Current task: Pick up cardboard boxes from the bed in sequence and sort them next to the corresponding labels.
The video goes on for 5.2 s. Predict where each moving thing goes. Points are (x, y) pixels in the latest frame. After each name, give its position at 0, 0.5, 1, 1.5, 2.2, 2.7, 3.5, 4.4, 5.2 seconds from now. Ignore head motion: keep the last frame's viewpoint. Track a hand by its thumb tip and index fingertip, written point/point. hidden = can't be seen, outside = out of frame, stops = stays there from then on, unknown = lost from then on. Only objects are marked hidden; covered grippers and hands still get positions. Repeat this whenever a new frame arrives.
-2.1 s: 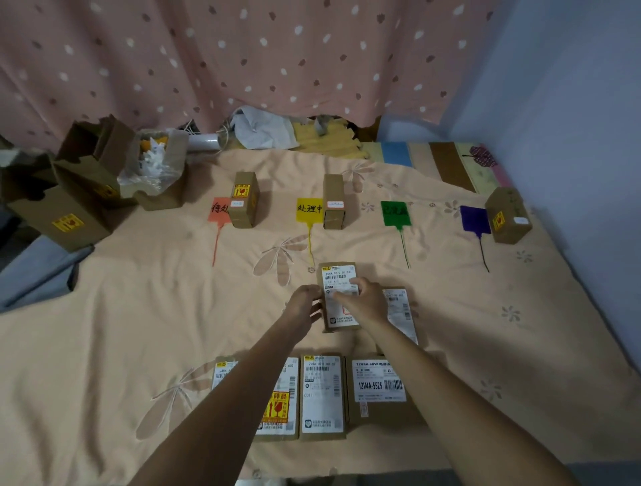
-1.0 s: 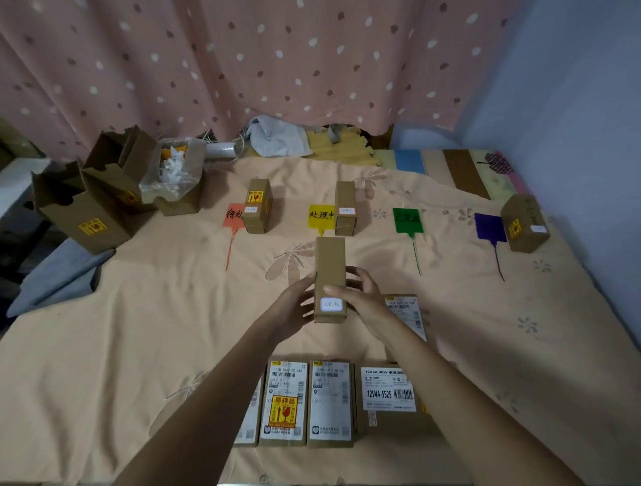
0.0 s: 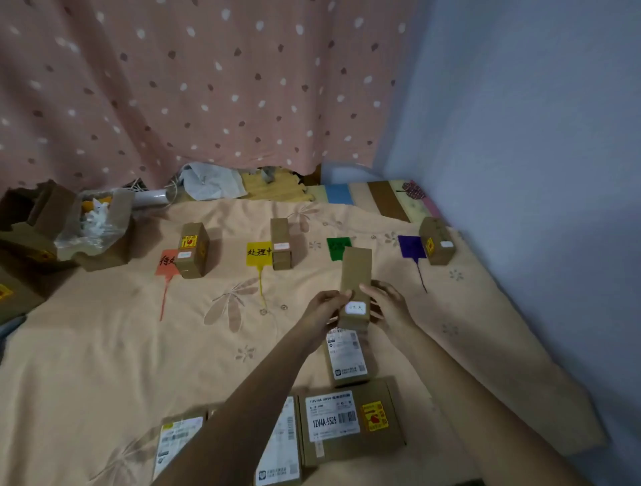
small plain cardboard box with white label: (355, 288) (383, 255) (365, 242) stops
small cardboard box with fragile sticker on its side: (346, 356) (346, 356) (346, 356) (346, 356) (346, 356) (343, 352) (331, 305) (347, 300) (334, 300)
left hand: (352, 290)/(346, 298) (384, 258)/(387, 261) (366, 243)/(366, 247) (361, 240)/(358, 244) (338, 242)/(335, 246) (329, 329)/(328, 339) (319, 306)/(311, 305) (322, 290)/(332, 304) (336, 290)/(326, 289)
right hand: (357, 287)/(362, 283) (388, 251)/(388, 253) (370, 237)/(369, 240) (370, 231)/(371, 237) (371, 237)/(373, 241) (353, 322)/(358, 321) (337, 297)/(338, 303) (346, 298)/(357, 292) (343, 290)/(335, 302)

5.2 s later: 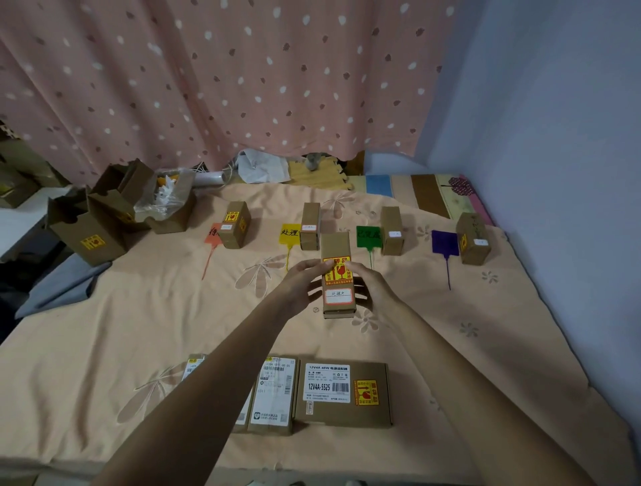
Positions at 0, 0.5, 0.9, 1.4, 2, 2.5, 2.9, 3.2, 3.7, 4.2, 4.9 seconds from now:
small cardboard box with fragile sticker on its side: (338, 275) (319, 282) (307, 284) (312, 265) (310, 252) (306, 249) stops
small cardboard box with handwriting and torn label: (192, 367) (192, 367) (192, 367) (192, 367) (192, 367) (192, 367) (192, 367) (192, 367) (192, 367) (187, 393) (181, 386)
left hand: (334, 262)/(332, 264) (317, 274)/(318, 279) (302, 277)/(305, 280) (307, 257)/(309, 259) (304, 244)/(305, 247) (301, 245)/(294, 250) (281, 248)/(274, 251) (249, 272)/(248, 278) (177, 335)/(164, 343) (175, 385)/(166, 388) (166, 373)/(170, 374)
right hand: (344, 265)/(336, 276) (324, 273)/(322, 277) (309, 275)/(310, 278) (312, 256)/(314, 256) (309, 246)/(310, 247) (310, 242)/(314, 254) (300, 250)/(311, 259) (276, 268)/(282, 274) (210, 344)/(225, 345) (202, 368)/(220, 367) (158, 378)/(204, 357)

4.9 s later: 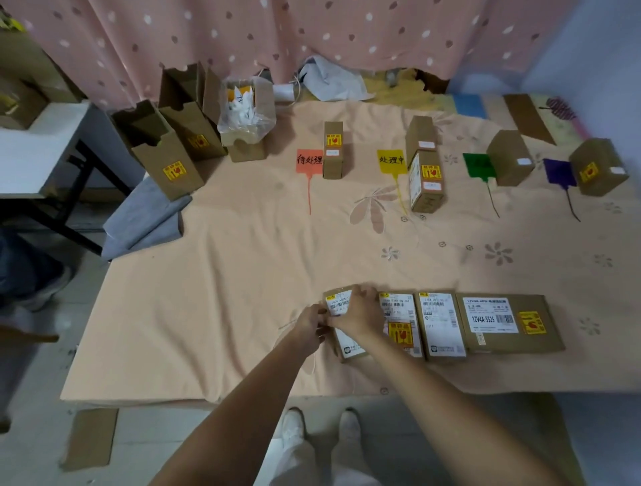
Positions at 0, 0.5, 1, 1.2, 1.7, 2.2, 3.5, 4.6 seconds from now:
small cardboard box with handwriting and torn label: (346, 325) (331, 299) (327, 251) (325, 245) (319, 241) (339, 204) (334, 188) (334, 188)
left hand: (323, 312)/(332, 314) (324, 293)/(321, 297) (320, 245)/(327, 244) (318, 236)/(326, 237) (313, 237)/(314, 235) (340, 207)/(344, 207) (334, 174)/(321, 181) (384, 294)/(374, 303)
right hand: (319, 318)/(352, 295) (331, 290)/(341, 274) (335, 250)/(335, 220) (334, 242)/(333, 216) (324, 243)/(330, 233) (345, 204)/(343, 208) (346, 173)/(351, 181) (408, 304)/(410, 304)

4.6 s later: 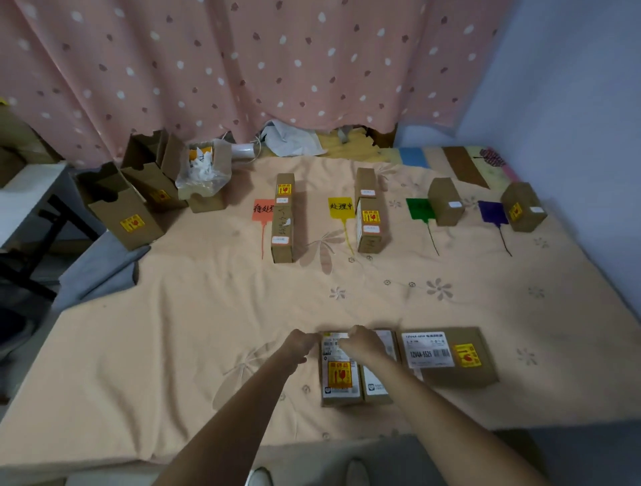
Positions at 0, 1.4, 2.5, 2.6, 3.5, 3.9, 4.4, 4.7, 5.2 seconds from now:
small cardboard box with two fragile stickers: (340, 369) (314, 295) (396, 273) (411, 270) (467, 240) (459, 240) stops
left hand: (322, 333)/(314, 342) (310, 278)/(306, 283) (398, 268)/(387, 266) (417, 263)/(403, 261) (475, 232)/(474, 235) (461, 234)/(464, 236) (459, 233)/(458, 235) (460, 225)/(448, 234) (459, 208)/(448, 214)
right hand: (342, 341)/(347, 342) (321, 289)/(325, 282) (404, 262)/(406, 262) (419, 258)/(420, 258) (472, 229)/(469, 233) (463, 230)/(462, 235) (462, 229)/(460, 234) (471, 223)/(471, 229) (494, 197)/(494, 200)

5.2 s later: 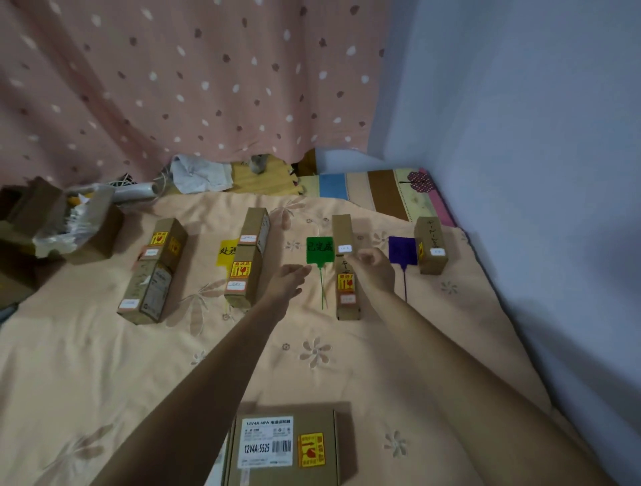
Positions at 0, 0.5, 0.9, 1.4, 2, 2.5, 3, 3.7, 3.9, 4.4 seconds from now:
small cardboard box with shipping label and handwriting: (218, 463) (218, 463) (218, 463) (204, 459) (162, 434) (149, 406) (157, 393) (158, 397) (164, 406) (198, 382)
left hand: (310, 267)/(306, 270) (208, 345)/(206, 347) (182, 421)/(179, 429) (187, 448)/(196, 449) (142, 421)/(134, 422) (143, 391)/(165, 395) (134, 383)/(130, 389) (136, 384)/(164, 381) (146, 388)/(175, 386) (192, 376)/(200, 388)
right hand: (347, 254)/(355, 253) (229, 366)/(244, 360) (200, 443)/(215, 443) (207, 446)/(210, 441) (147, 430)/(178, 418) (137, 408)/(164, 370) (122, 399)/(167, 377) (151, 396)/(165, 389) (154, 402)/(166, 399) (192, 378)/(206, 373)

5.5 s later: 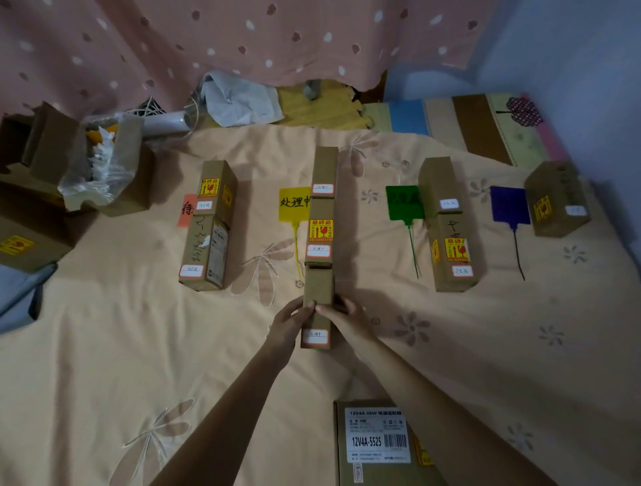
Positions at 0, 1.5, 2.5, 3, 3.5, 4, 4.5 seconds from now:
wide flat cardboard box with 12V4A label: (391, 443) (391, 443) (399, 443) (416, 434) (408, 417) (402, 429) (460, 416)
left hand: (316, 304)/(320, 299) (318, 396)/(316, 386) (369, 474)/(358, 472) (408, 474)/(377, 431) (372, 449)/(368, 416) (395, 462)/(405, 433) (462, 434)/(465, 431)
right hand: (314, 308)/(322, 300) (388, 406)/(404, 382) (431, 428)/(443, 409) (425, 424)/(427, 416) (414, 440)/(410, 376) (408, 464)/(400, 377) (482, 418)/(455, 378)

